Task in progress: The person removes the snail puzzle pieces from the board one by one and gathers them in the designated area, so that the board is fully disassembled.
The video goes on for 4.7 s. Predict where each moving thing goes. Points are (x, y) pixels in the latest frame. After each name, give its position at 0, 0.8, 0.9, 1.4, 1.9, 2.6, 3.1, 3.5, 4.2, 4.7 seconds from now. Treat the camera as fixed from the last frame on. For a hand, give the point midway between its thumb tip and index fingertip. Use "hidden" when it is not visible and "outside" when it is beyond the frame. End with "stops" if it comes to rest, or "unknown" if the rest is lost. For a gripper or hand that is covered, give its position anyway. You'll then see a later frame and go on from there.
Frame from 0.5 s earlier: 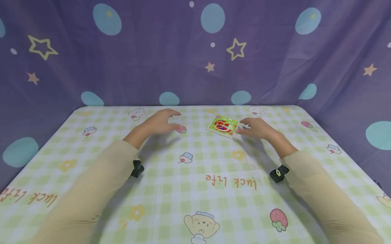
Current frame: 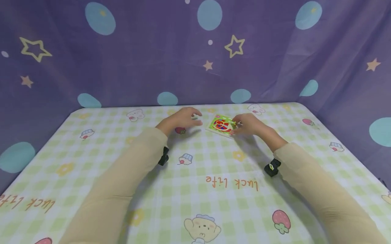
wooden snail puzzle board: (222, 125) (223, 126) (223, 126) (216, 132) (208, 139) (198, 152) (194, 157) stops
left hand: (197, 119) (214, 123) (213, 124) (206, 131) (196, 139) (185, 152) (181, 160) stops
right hand: (228, 126) (226, 127) (225, 128) (220, 133) (212, 140) (203, 152) (200, 157) stops

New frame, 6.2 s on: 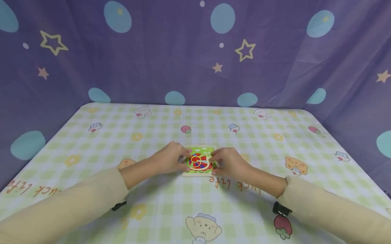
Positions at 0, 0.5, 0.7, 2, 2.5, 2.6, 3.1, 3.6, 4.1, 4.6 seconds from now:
left hand: (186, 163) (185, 163) (184, 158) (186, 152) (186, 151) (186, 151) (185, 151) stops
right hand: (206, 166) (206, 164) (205, 161) (196, 165) stops

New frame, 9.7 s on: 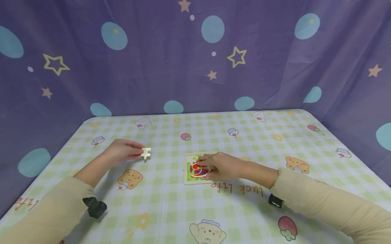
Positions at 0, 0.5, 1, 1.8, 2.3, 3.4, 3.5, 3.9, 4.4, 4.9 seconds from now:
green puzzle piece with pink flower: (145, 153) (139, 157) (137, 159) stops
left hand: (139, 148) (132, 153) (132, 155) (131, 156) (148, 147) (191, 155) (191, 155) (191, 155) (191, 154) (192, 151)

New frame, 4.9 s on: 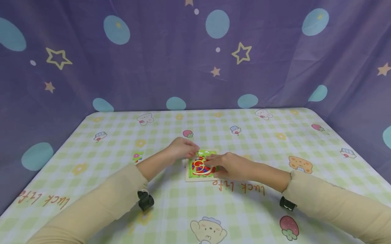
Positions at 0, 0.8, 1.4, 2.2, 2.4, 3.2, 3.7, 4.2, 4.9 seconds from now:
green puzzle piece with red edge: (203, 153) (203, 153) (200, 147) (168, 146) (161, 151) (155, 155) stops
left hand: (194, 149) (196, 151) (191, 144) (160, 143) (154, 147) (147, 152) (149, 150) (171, 146) (199, 155)

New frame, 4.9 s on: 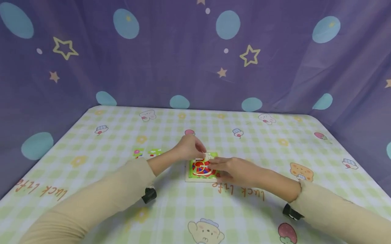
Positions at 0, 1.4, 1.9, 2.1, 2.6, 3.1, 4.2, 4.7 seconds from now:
green corner puzzle piece: (211, 156) (214, 157) (215, 157) (215, 156) (204, 153) (184, 152) (175, 153) hidden
left hand: (201, 155) (206, 157) (210, 153) (210, 152) (199, 148) (178, 147) (169, 149) (186, 153)

